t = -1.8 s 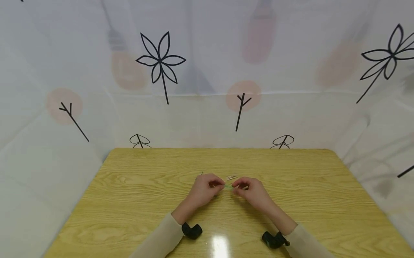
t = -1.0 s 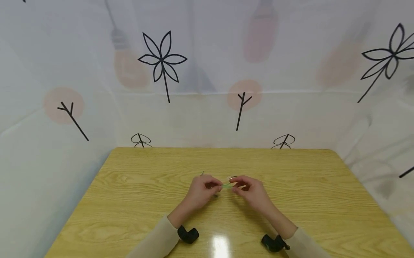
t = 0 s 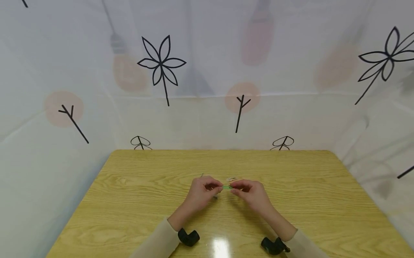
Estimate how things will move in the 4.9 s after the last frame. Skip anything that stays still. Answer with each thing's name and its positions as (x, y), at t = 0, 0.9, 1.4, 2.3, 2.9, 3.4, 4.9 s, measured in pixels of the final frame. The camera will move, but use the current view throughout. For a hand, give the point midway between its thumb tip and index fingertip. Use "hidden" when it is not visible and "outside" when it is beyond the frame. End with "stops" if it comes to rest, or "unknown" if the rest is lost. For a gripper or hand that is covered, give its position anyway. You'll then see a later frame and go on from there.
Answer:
green hair clip: (226, 188) (227, 189) (227, 189) (227, 192) (227, 192) (227, 197) (228, 204)
left hand: (229, 188) (230, 190) (229, 190) (229, 192) (230, 193) (229, 198) (230, 201)
right hand: (236, 189) (237, 191) (236, 191) (236, 193) (236, 194) (237, 199) (238, 204)

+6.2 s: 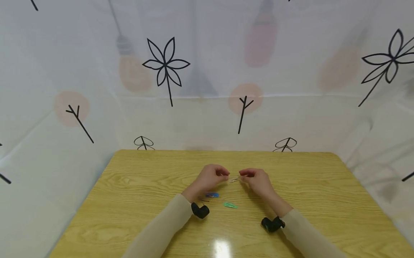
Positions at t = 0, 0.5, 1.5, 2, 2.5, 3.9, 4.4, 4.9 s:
left hand: (235, 177) (238, 179) (238, 181) (239, 182) (239, 183) (236, 181) (235, 183) (233, 188)
right hand: (246, 176) (243, 177) (243, 176) (240, 179) (240, 179) (242, 177) (241, 180) (239, 185)

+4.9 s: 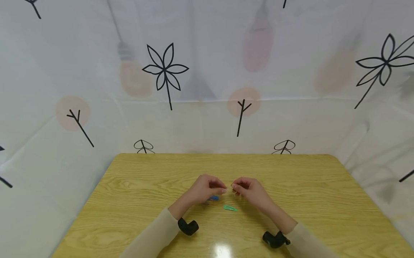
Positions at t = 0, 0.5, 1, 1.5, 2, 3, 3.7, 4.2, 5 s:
peach hair clip: (230, 189) (227, 191) (225, 190) (227, 190) (226, 190) (227, 195) (227, 193) (228, 193) (233, 199)
left hand: (232, 190) (229, 192) (227, 191) (230, 192) (229, 192) (229, 195) (229, 195) (230, 194) (235, 199)
right hand: (238, 187) (237, 192) (233, 191) (236, 191) (234, 192) (236, 196) (237, 194) (238, 194) (243, 200)

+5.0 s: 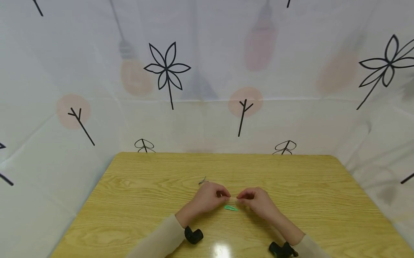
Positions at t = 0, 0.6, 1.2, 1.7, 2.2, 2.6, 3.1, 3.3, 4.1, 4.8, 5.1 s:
left hand: (236, 199) (237, 203) (237, 202) (235, 199) (221, 189) (216, 193) (216, 195) (217, 196) (215, 196) (219, 194) (222, 195)
right hand: (244, 201) (243, 205) (244, 205) (244, 202) (239, 196) (234, 195) (224, 195) (222, 198) (225, 198) stops

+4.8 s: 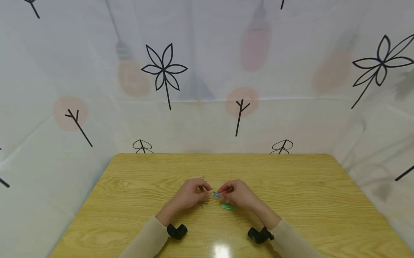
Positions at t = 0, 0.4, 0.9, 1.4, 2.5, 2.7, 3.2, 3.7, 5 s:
blue hair clip: (217, 195) (216, 194) (217, 191) (217, 188) (220, 187) (220, 188) (220, 187) (220, 188) (222, 192)
left hand: (216, 193) (220, 195) (220, 192) (220, 191) (222, 186) (223, 187) (222, 188) (222, 189) (225, 193)
right hand: (226, 196) (225, 195) (225, 191) (225, 189) (227, 190) (227, 190) (228, 188) (228, 189) (230, 193)

